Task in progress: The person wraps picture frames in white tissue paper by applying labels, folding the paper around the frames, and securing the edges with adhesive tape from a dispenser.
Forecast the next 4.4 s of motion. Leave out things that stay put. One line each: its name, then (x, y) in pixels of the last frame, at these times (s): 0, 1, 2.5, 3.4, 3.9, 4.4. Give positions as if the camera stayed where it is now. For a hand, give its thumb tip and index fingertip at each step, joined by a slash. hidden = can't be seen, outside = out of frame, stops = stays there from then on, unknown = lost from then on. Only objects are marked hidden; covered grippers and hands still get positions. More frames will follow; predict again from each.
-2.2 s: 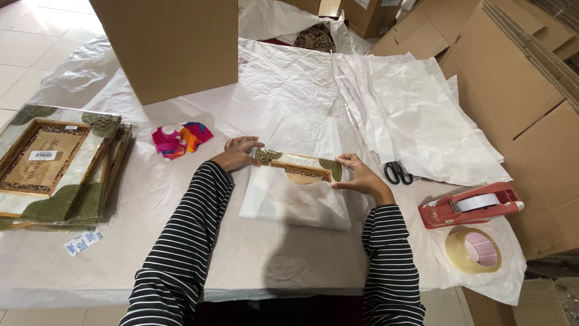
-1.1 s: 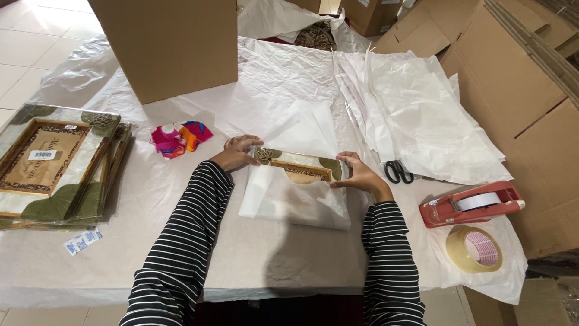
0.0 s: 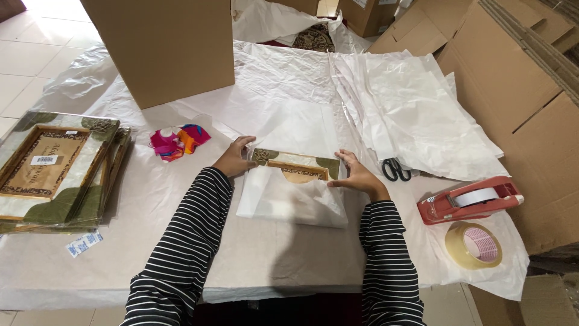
left hand: (256, 165)/(255, 138) (257, 167)/(250, 154) (254, 165)/(256, 160) (255, 172)/(255, 156) (260, 171)/(255, 159) (259, 175)/(257, 170)

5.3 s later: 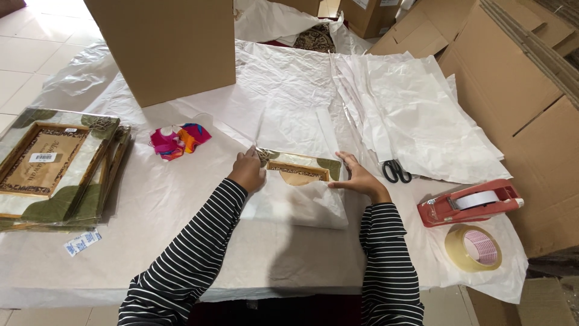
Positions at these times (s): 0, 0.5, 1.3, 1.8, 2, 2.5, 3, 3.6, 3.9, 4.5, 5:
left hand: (266, 171)/(256, 154) (267, 172)/(259, 155) (252, 171)/(250, 163) (251, 170)/(251, 165) (251, 168)/(251, 163) (250, 167)/(250, 156) (251, 168)/(254, 154) (253, 167)/(254, 156) (254, 167)/(254, 156) (255, 166)/(255, 147) (256, 164)/(256, 146)
right hand: (329, 190)/(336, 155) (330, 190)/(336, 155) (328, 190)/(336, 154) (328, 189)/(335, 154) (329, 189)/(335, 154) (329, 188)/(335, 154) (334, 181)/(338, 155) (338, 169)/(340, 164) stops

